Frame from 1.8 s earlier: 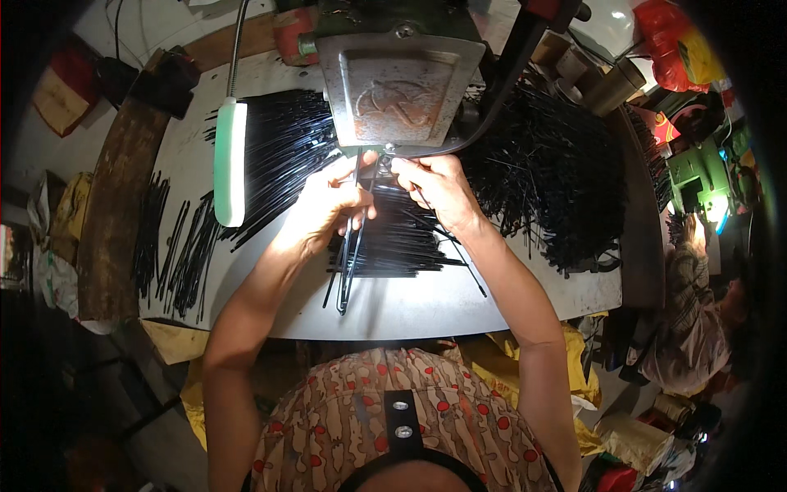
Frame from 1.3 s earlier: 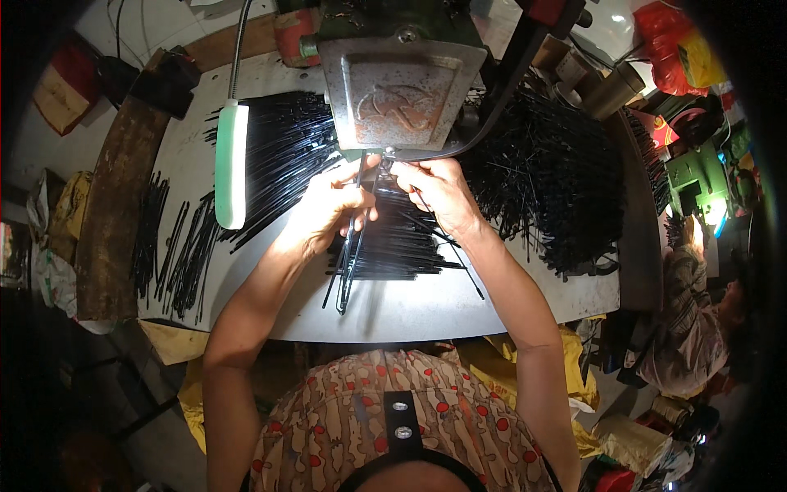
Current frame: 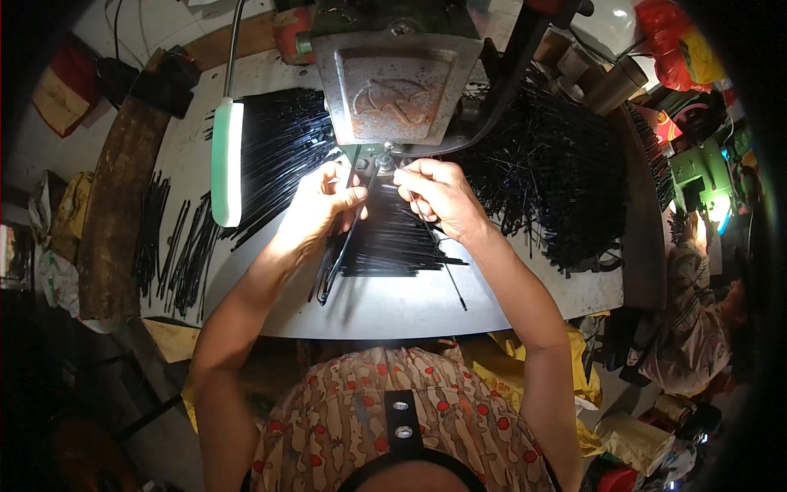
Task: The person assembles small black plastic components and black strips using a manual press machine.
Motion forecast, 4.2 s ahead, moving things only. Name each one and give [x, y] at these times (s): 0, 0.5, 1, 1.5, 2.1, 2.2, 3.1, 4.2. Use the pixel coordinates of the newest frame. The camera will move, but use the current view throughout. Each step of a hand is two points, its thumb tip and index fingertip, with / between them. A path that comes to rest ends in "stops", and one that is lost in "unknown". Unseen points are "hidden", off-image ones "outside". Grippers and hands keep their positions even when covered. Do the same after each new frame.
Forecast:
thin black rod: [435, 244] [407, 243] [395, 241] [344, 251] hidden hidden hidden hidden
left hand: [368, 190]/[360, 182] [377, 180]/[361, 179] [378, 177]/[362, 176] [356, 168]/[343, 166] [311, 197]/[316, 192] [326, 197]/[329, 191] [298, 199]/[298, 188] [364, 172]/[363, 162]
right hand: [401, 173]/[399, 183] [392, 168]/[390, 175] [389, 167]/[386, 180] [441, 179]/[437, 182] [401, 199]/[402, 194] [402, 201]/[402, 195] [424, 192]/[426, 187] [404, 173]/[400, 177]

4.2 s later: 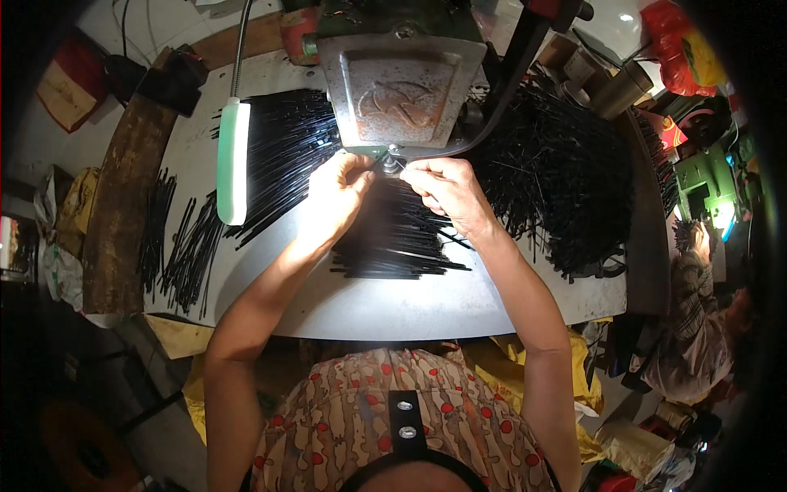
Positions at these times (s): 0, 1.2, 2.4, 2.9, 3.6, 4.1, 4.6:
folded black umbrella rib assembly: hidden hidden [382, 161] [385, 164] [398, 233] [423, 178] [370, 162]
left hand: [369, 174]/[368, 164] [347, 205]/[347, 203] [363, 188]/[367, 165] [364, 188]/[371, 169] [396, 235]/[390, 239] [413, 217]/[397, 177] [349, 182]/[362, 184]
right hand: [409, 176]/[405, 180] [409, 173]/[406, 184] [432, 157]/[419, 157] [434, 160]/[421, 159] [402, 206]/[406, 211] [455, 150]/[445, 144] [434, 150]/[422, 150]

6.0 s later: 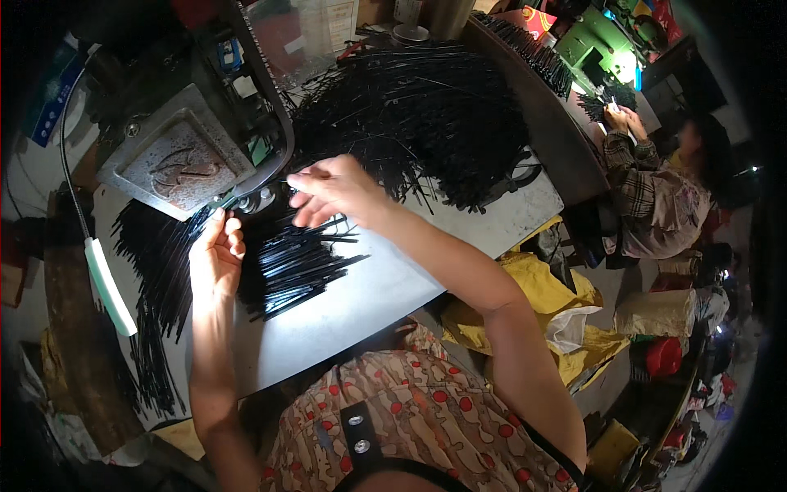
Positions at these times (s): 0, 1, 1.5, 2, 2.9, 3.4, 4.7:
folded black umbrella rib assembly: [246, 200] [242, 293] [256, 290] [253, 288] [244, 284] [254, 277] [253, 279]
thin black rod: hidden hidden [335, 243] [336, 240] [321, 257] [297, 265] [284, 274]
left hand: [216, 211]/[228, 215] [225, 243]/[228, 238] [245, 244]/[241, 217] [241, 234]/[240, 204] [247, 236]/[234, 231] [252, 222]/[233, 225] [245, 215]/[232, 225]
right hand: [294, 179]/[296, 191] [353, 193]/[344, 182] [264, 204]/[266, 212] [257, 201]/[265, 212] [263, 211]/[265, 217] [252, 208]/[256, 218] [247, 205]/[251, 217]

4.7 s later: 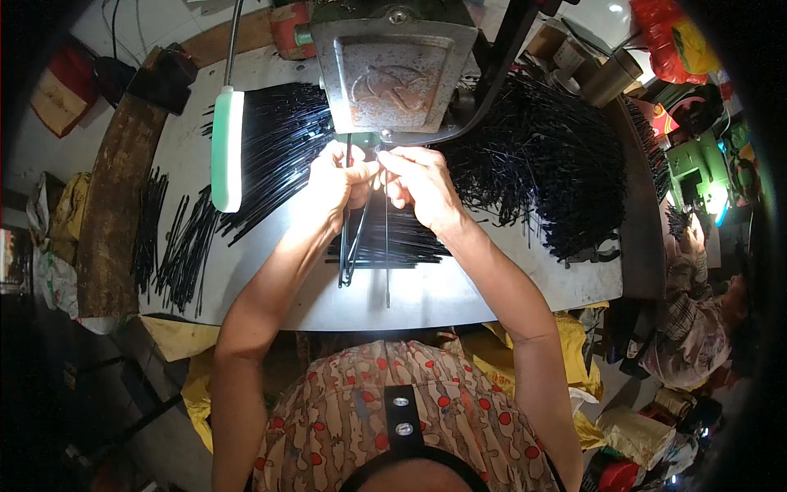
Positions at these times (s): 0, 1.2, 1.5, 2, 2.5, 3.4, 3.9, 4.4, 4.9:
left hand: [375, 161]/[358, 164] [291, 195]/[289, 188] [430, 224]/[429, 221] [373, 193]/[371, 189] [352, 174]/[353, 169] [358, 164]/[361, 154] stops
right hand: [385, 154]/[382, 167] [463, 192]/[468, 197] [463, 190]/[470, 193] [482, 213]/[489, 216] [411, 184]/[406, 183] [403, 164]/[402, 168] [404, 156]/[406, 166] [402, 158]/[409, 169] [402, 160]/[408, 173]

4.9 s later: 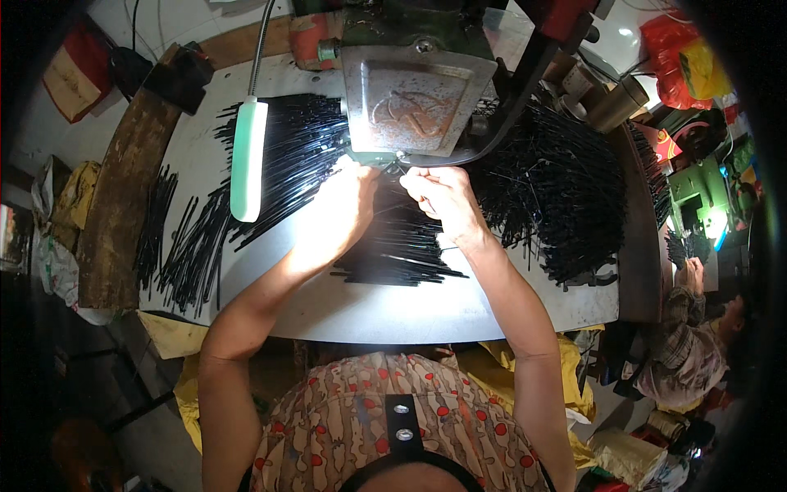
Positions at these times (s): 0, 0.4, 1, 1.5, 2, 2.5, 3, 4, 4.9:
short black strip with metal fitting: [382, 171] [386, 174] [395, 204] [402, 213] [396, 224] [397, 237] [390, 253] [385, 258] [419, 261]
black-handled pliers: [598, 276] [598, 276] [598, 276] [598, 276] [589, 286] [599, 286] [436, 248] [420, 245] [426, 278]
left hand: [368, 183]/[371, 172] [373, 180]/[375, 172] [402, 209]/[398, 209] [395, 221]/[396, 225] [384, 233]/[393, 241] [381, 245]/[389, 252] [369, 254]/[385, 256] [379, 262]/[389, 259] [409, 262]/[415, 265]
right hand: [411, 179]/[417, 193] [409, 180]/[413, 193] [407, 195]/[405, 210] [601, 283]/[604, 273] [601, 292]/[602, 277] [588, 270]/[595, 256] [469, 249]/[464, 221] [476, 237]/[462, 214] [468, 252]/[480, 216]

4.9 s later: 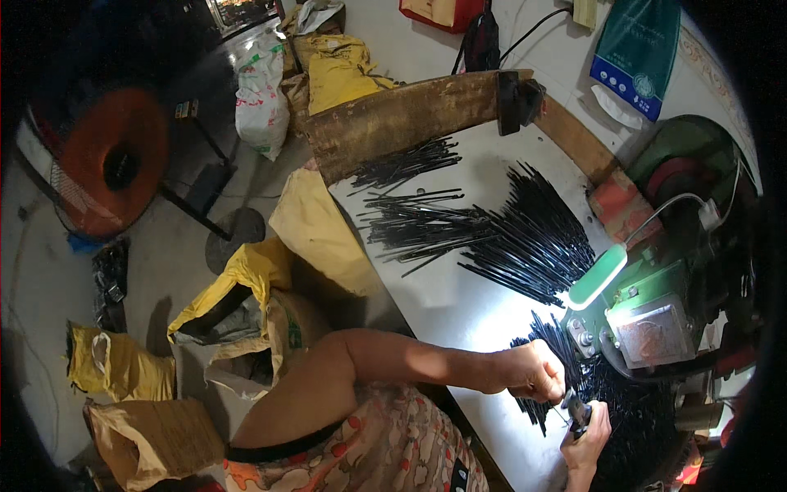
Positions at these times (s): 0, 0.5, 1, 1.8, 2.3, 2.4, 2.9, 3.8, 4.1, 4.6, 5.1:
short black strip with metal fitting: [559, 400] [563, 403] [562, 381] [559, 348] [563, 356] [565, 359] [566, 365] [571, 380] [568, 383] stops
black-handled pliers: [578, 415] [577, 413] outside [582, 483] outside outside outside [584, 403] [578, 407] stops
left hand: [556, 395]/[554, 399] [557, 404]/[557, 407] [554, 334]/[554, 340] [554, 348]/[552, 355] [559, 354]/[554, 363] [560, 357]/[555, 364] [561, 369]/[559, 370] [554, 384]/[567, 374] [555, 386]/[566, 378] [551, 384]/[565, 378] [556, 387]/[566, 386]
right hand: [566, 420]/[587, 406] [575, 426]/[594, 395] outside [572, 487]/[588, 476] outside outside outside [565, 422]/[597, 401] [559, 424]/[593, 397] [557, 423]/[579, 403] [555, 424]/[579, 404]

